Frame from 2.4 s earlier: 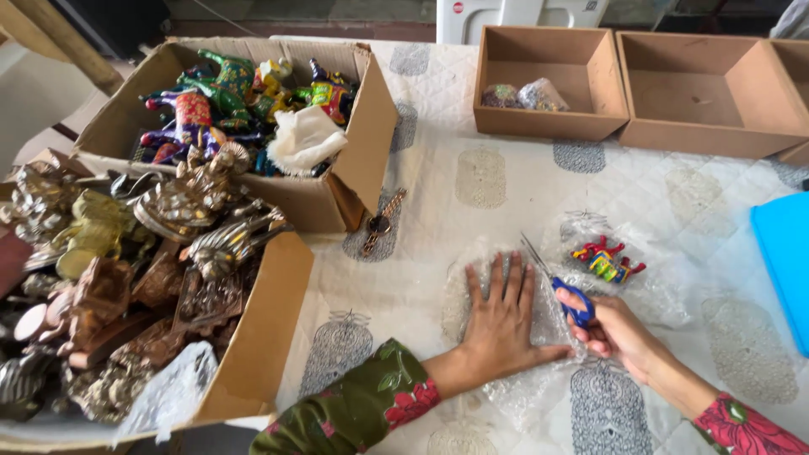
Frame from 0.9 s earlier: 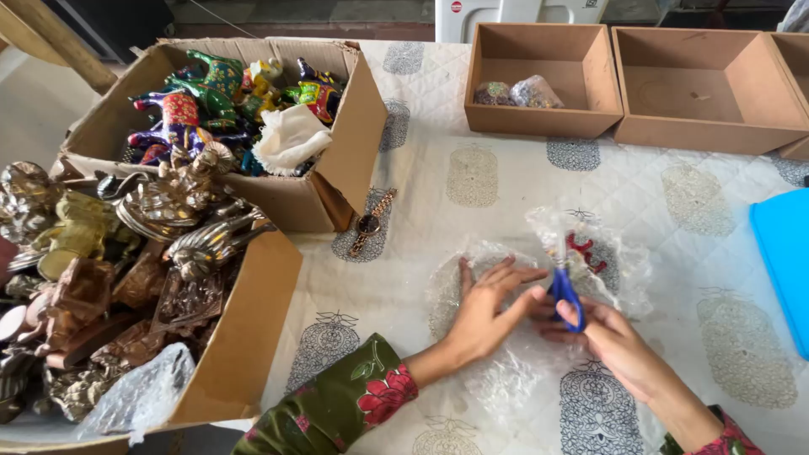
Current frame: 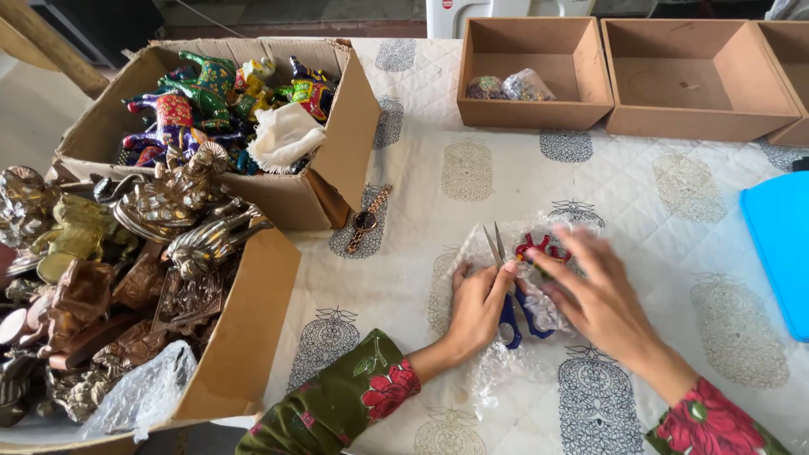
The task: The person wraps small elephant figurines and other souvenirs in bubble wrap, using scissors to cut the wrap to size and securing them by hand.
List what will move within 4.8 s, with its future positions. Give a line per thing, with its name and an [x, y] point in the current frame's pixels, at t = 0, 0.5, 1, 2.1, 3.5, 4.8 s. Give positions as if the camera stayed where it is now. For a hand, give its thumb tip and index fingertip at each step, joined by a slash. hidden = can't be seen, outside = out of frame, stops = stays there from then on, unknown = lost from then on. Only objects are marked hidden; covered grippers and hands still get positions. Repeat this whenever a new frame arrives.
blue-handled scissors: [513, 291] [514, 287] [473, 266] outside hidden hidden
small red painted elephant figurine: [540, 257] [607, 207] [591, 200] [591, 200] [591, 200] [627, 195]
clear bubble wrap sheet: [496, 322] [494, 331] [477, 325] [580, 245] [577, 245] [578, 269]
clear bubble wrap offcut: [556, 268] [618, 230] [617, 233] [617, 233] [617, 233] [615, 181]
left hand: [509, 265]/[516, 290] [507, 261]/[525, 277] [443, 232]/[467, 244] outside outside [578, 290]/[575, 224]
right hand: [550, 284]/[540, 248] [608, 241]/[603, 208] [494, 378]/[499, 344] [571, 264]/[598, 276] [564, 262]/[579, 250] [615, 212]/[633, 182]

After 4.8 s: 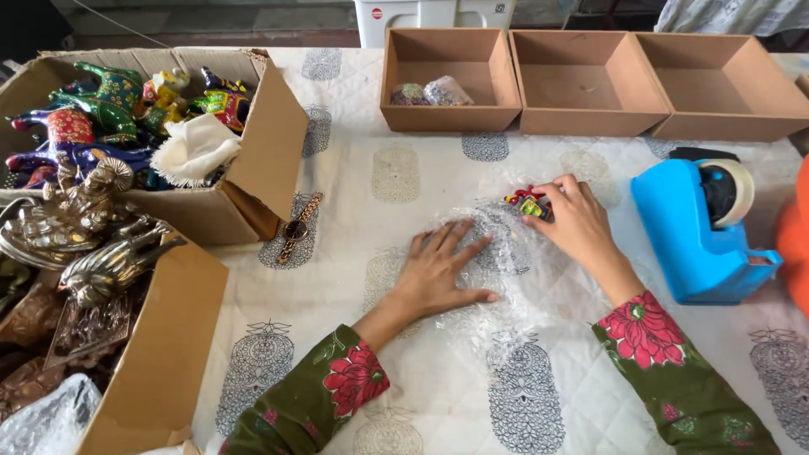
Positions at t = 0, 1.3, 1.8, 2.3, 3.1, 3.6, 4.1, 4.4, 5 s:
small red painted elephant figurine: [530, 205] hidden hidden [696, 386] [543, 239] stops
clear bubble wrap sheet: [487, 281] [493, 301] [493, 301] [493, 301] [464, 325] [471, 324] [470, 333] [472, 334] [488, 291]
clear bubble wrap offcut: [521, 192] outside hidden hidden hidden hidden hidden hidden hidden
left hand: [493, 300]/[487, 236] [495, 308]/[487, 246] [498, 305]/[490, 242] [502, 307]/[495, 244] [464, 276]/[461, 253] [460, 270]/[459, 226] [458, 257]/[450, 229] [455, 255]/[449, 254] [439, 241]/[436, 241]
right hand: [524, 221]/[537, 192] outside unknown

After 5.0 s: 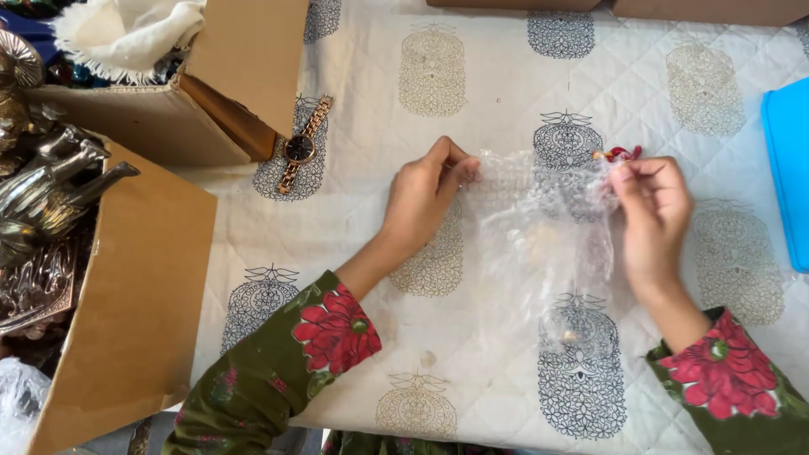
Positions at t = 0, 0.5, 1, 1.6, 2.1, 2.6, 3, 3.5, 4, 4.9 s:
clear bubble wrap sheet: [544, 246] [546, 274] [514, 304] [545, 298] [541, 281] [541, 281] [541, 281] [534, 251] [540, 244] [558, 210]
left hand: [479, 172]/[475, 171] [489, 172]/[471, 175] [483, 184]/[471, 159] [551, 308]/[557, 221] [547, 296]/[552, 220] [547, 300]/[552, 223] [542, 280]/[543, 214] [551, 302]/[545, 264] [544, 362]/[536, 336] [525, 264]/[516, 251]
right hand: [609, 177]/[613, 177] [589, 177]/[611, 162] [495, 294]/[479, 236] [607, 266]/[618, 238] unknown

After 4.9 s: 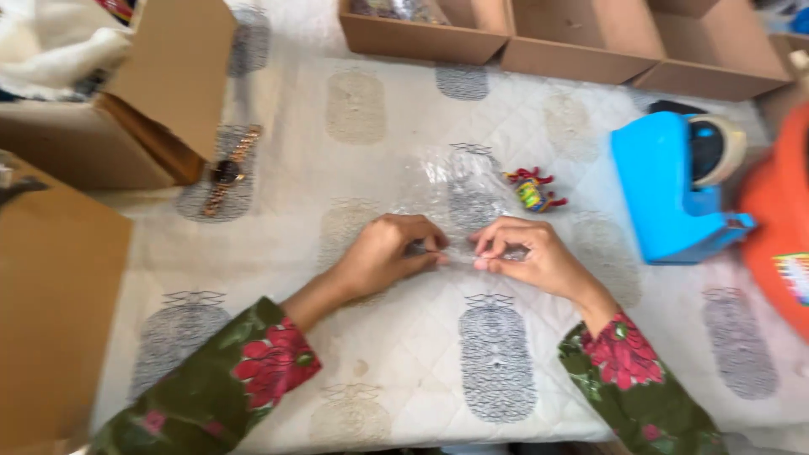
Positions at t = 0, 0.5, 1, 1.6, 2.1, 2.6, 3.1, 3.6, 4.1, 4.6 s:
clear bubble wrap sheet: [461, 212] [469, 213] [455, 211] [499, 248] [492, 248] [486, 217] [487, 222] [491, 219] [469, 214] [466, 228]
left hand: [442, 264]/[433, 253] [459, 257]/[445, 254] [470, 279]/[464, 266] [457, 262]/[451, 259] [458, 257]/[461, 241] [460, 257]/[455, 226] [463, 261]/[458, 222] [476, 271]/[472, 230] [460, 237]/[449, 199] [459, 256]/[445, 192]
right hand: [486, 266]/[501, 263] [486, 261]/[482, 252] [481, 285]/[492, 266] [496, 267]/[499, 248] [492, 263]/[489, 240] [494, 242]/[492, 238] [507, 227]/[506, 216] [569, 193]/[566, 195] [714, 251]/[720, 251] [767, 372]/[764, 345]

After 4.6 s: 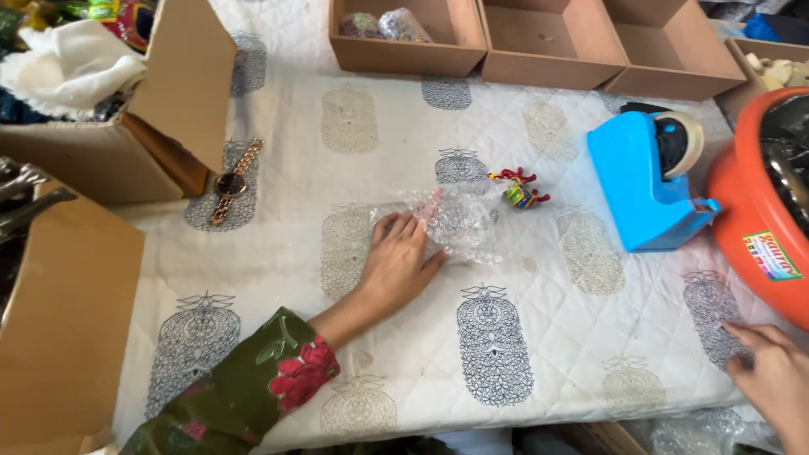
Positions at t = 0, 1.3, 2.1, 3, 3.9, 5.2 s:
clear bubble wrap sheet: [449, 227] [440, 213] [431, 220] [435, 220] [439, 231] [439, 231]
left hand: [443, 254]/[427, 195] [433, 236]/[411, 181] [433, 245]/[409, 190] [436, 233]/[397, 162] [434, 244]/[428, 187] [452, 225]/[418, 159]
right hand: [733, 348]/[729, 324] [457, 229]/[473, 182] [457, 272]/[447, 204] [452, 279]/[449, 197] [471, 197]/[471, 165] [465, 202]/[457, 176]

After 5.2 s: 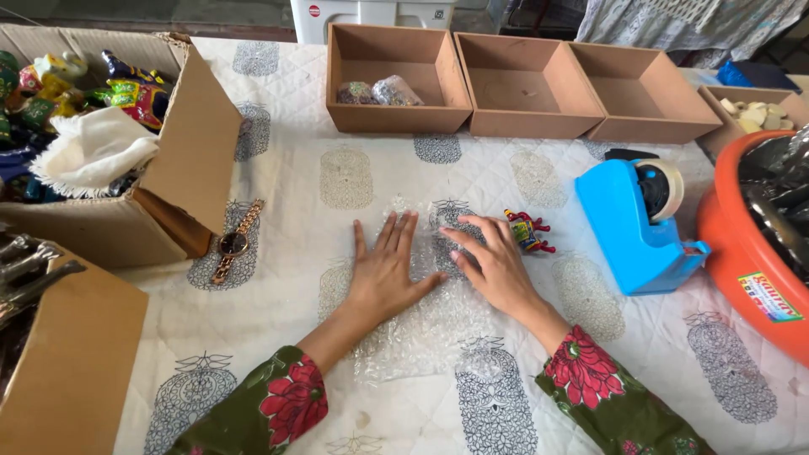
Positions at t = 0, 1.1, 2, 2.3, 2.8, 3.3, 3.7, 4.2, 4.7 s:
left hand: [445, 276]/[408, 213] [447, 279]/[409, 210] [443, 275]/[445, 231] stops
right hand: [455, 254]/[446, 229] [459, 204]/[457, 204] [480, 190]/[477, 191] [484, 188]/[482, 190] [488, 185]/[486, 188] [493, 182]/[492, 186] [495, 177]/[494, 180] [511, 171]/[511, 174] [506, 182]/[503, 177]

